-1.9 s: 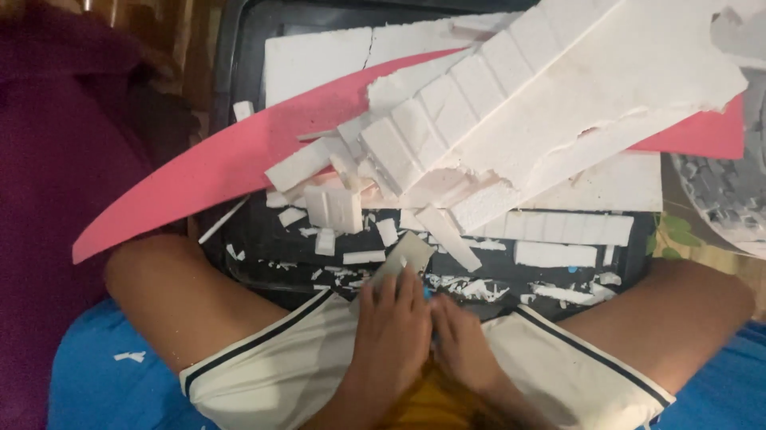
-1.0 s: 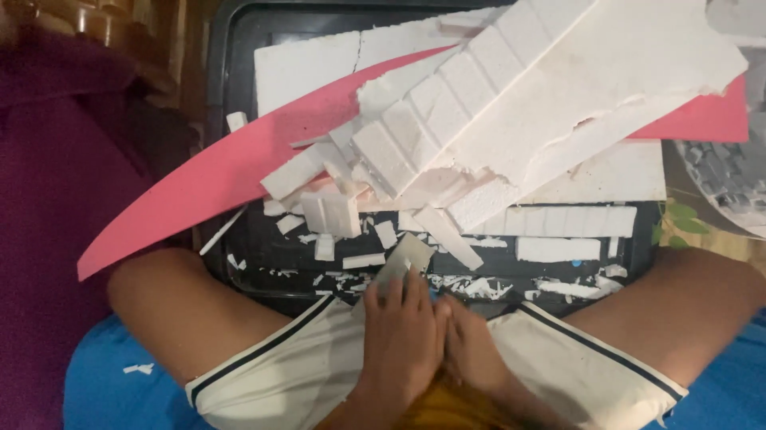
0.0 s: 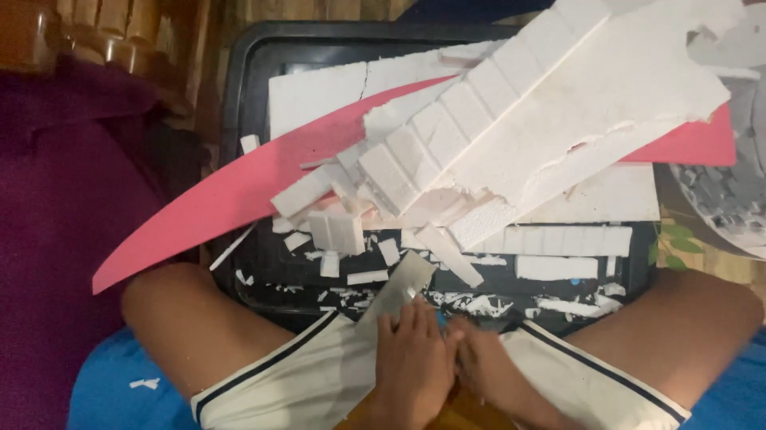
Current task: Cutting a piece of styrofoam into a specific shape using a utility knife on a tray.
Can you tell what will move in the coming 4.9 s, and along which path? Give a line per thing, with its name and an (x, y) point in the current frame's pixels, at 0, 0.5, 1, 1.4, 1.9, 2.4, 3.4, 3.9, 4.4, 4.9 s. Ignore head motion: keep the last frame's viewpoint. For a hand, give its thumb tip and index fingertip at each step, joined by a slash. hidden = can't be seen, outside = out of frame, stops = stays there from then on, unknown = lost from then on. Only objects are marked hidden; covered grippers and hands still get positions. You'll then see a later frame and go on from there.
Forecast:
blue utility knife: (442, 319) (447, 309) (436, 336) (443, 312) (447, 302) (432, 330) (434, 347) (441, 326) (443, 331) (438, 343)
left hand: (460, 331)/(429, 305) (460, 310)/(438, 307) (404, 334)/(370, 298) (387, 342)/(361, 313) (388, 341)/(363, 312) (388, 344)/(364, 315) (391, 355)/(365, 319) (394, 373)/(362, 316) (439, 362)/(428, 301) (439, 371)/(422, 308)
right hand: (457, 343)/(447, 352) (458, 345)/(458, 357) (440, 329)/(436, 351) (452, 306)/(442, 331) (453, 294)/(447, 317) (457, 335)/(426, 343) (439, 344)/(429, 368) (445, 317)/(446, 342) (443, 317)/(451, 347) (444, 336)/(442, 359)

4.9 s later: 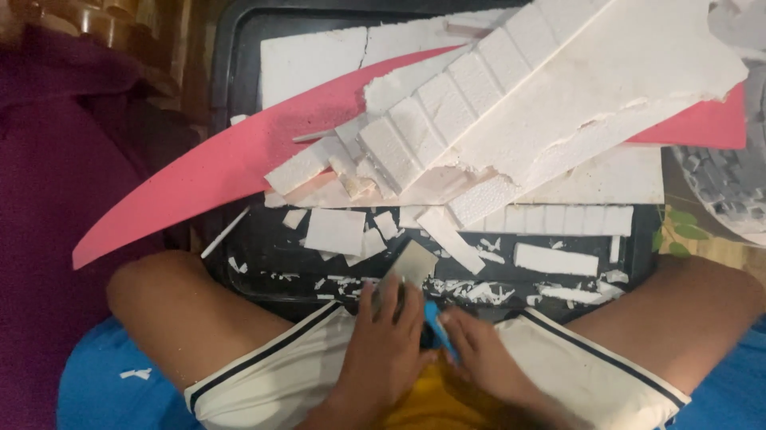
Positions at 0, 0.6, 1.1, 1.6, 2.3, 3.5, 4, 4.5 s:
blue utility knife: (438, 327) (439, 321) (437, 326) (434, 313) (437, 322) (435, 311) (441, 301) (438, 327)
left hand: (439, 356)/(422, 292) (439, 351)/(422, 290) (423, 327)/(422, 300) (418, 308)/(419, 283) (428, 319)/(427, 286) (420, 302)/(421, 273) (420, 300)/(424, 269) (417, 325)/(418, 291)
right hand: (444, 320)/(442, 344) (445, 314)/(446, 342) (441, 318)/(445, 344) (436, 296)/(440, 335) (439, 326)/(439, 334) (439, 298)/(439, 331) (446, 286)/(444, 320) (438, 315)/(441, 341)

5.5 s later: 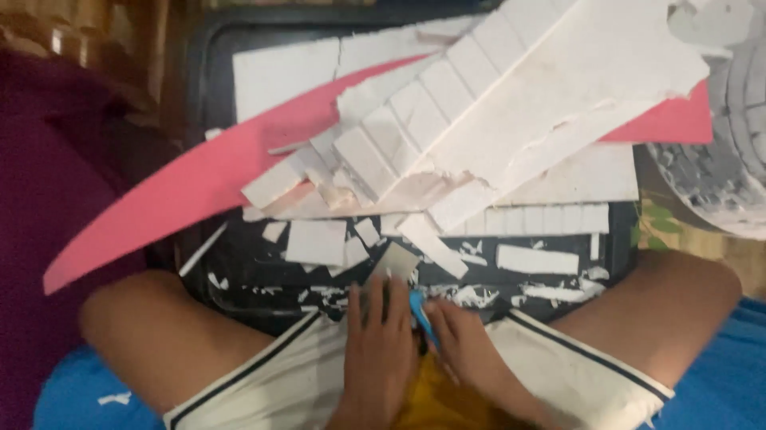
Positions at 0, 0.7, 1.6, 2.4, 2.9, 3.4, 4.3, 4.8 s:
blue utility knife: (423, 318) (448, 296) (454, 332) (450, 294) (459, 328) (478, 322) (454, 371) (474, 387)
long scored styrofoam strip: (498, 221) (498, 221) (489, 242) (487, 240) (486, 240) (490, 243) (480, 241) (480, 241)
left hand: (412, 326)/(405, 286) (433, 320)/(416, 270) (400, 269)/(398, 242) (398, 269)/(397, 241) (399, 268)/(396, 240) (389, 271)/(386, 235) (428, 320)/(444, 313) (421, 326)/(431, 313)
right hand: (428, 304)/(429, 334) (456, 279)/(446, 308) (461, 308)/(445, 332) (447, 298)/(443, 303) (455, 336)/(455, 337) (473, 321)/(472, 346) (453, 339)/(437, 381) (473, 353)/(458, 401)

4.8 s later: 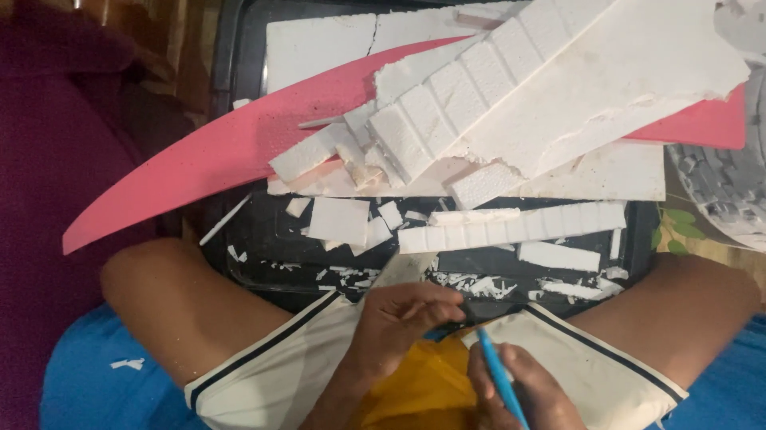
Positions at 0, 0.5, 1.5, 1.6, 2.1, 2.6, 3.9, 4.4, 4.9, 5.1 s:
blue utility knife: (498, 373) (436, 302) (437, 322) (443, 309) (444, 298) (431, 326) (447, 312) (434, 315) (431, 319) (446, 295)
grey sharpening stone: (400, 274) (395, 289) (407, 290) stops
left hand: (449, 309)/(458, 297) (393, 324)/(379, 285) (398, 340)/(379, 310) (401, 341)/(380, 308) (397, 338)/(378, 310) (401, 338)/(379, 312) (407, 333)/(386, 301) (408, 332)/(388, 294) (409, 328)/(387, 305) (405, 328)/(384, 297)
right hand: (498, 339)/(482, 385) (434, 307)/(442, 331) (435, 326)/(434, 347) (443, 304)/(439, 336) (440, 297)/(456, 331) (426, 326)/(448, 355) (444, 296)/(447, 335) (431, 315)/(444, 352) (430, 318)/(440, 352) (439, 290)/(452, 329)

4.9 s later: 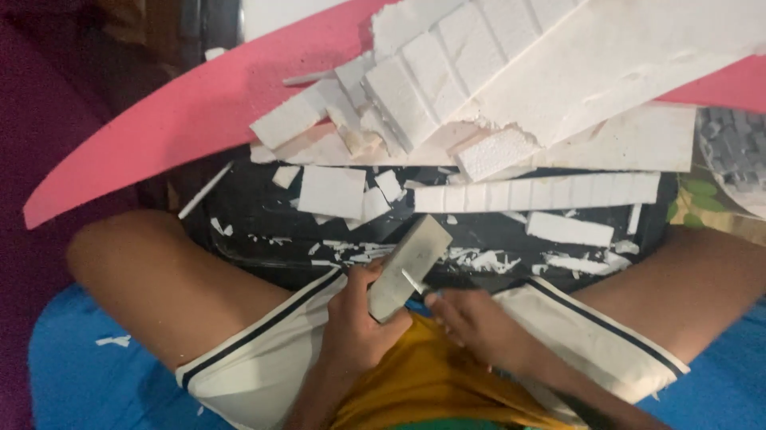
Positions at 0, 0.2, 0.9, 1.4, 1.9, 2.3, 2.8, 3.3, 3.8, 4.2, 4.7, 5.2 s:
blue utility knife: (431, 299) (447, 274) (439, 291) (434, 300) (456, 281) (440, 282) (452, 273) (451, 275) (437, 291) (446, 269) (436, 289) (439, 298)
left hand: (407, 309)/(384, 285) (403, 308)/(381, 276) (407, 317)/(388, 280) (406, 314)/(387, 278) (409, 312)/(383, 281) (404, 314)/(379, 286) (412, 322)/(384, 285) (408, 324)/(386, 286) (407, 318)/(385, 285) (410, 322)/(383, 288) stops
right hand: (430, 298)/(439, 332) (440, 269)/(453, 310) (433, 274)/(447, 323) (430, 285)/(452, 343) (448, 258)/(475, 316) (433, 274)/(454, 318) (445, 254)/(478, 304) (447, 268)/(461, 310) (429, 282)/(467, 313) (443, 264)/(453, 307) (430, 280)/(460, 318) (437, 287)/(449, 350)

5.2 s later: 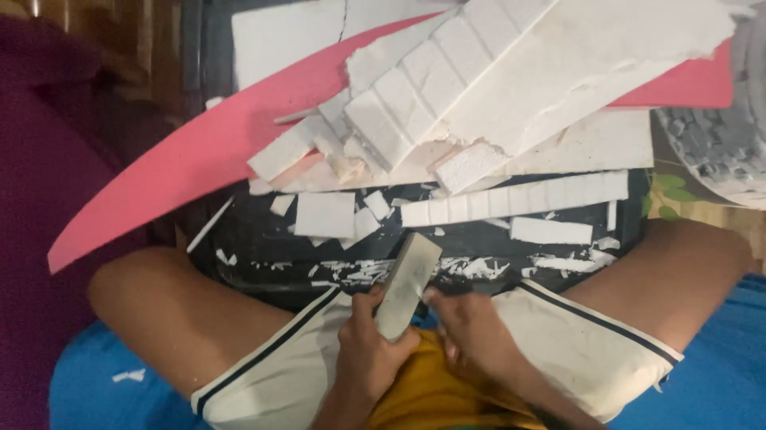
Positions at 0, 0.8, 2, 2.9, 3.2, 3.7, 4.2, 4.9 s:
blue utility knife: (431, 302) (462, 278) (445, 296) (447, 275) (446, 274) (442, 273) (446, 261) (435, 299)
right hand: (429, 292)/(444, 350) (462, 273)/(476, 304) (444, 313)/(425, 286) (451, 301)/(436, 264) (450, 295)/(431, 264) (448, 304)/(434, 265) (450, 288)/(437, 252) (437, 331)/(428, 292)

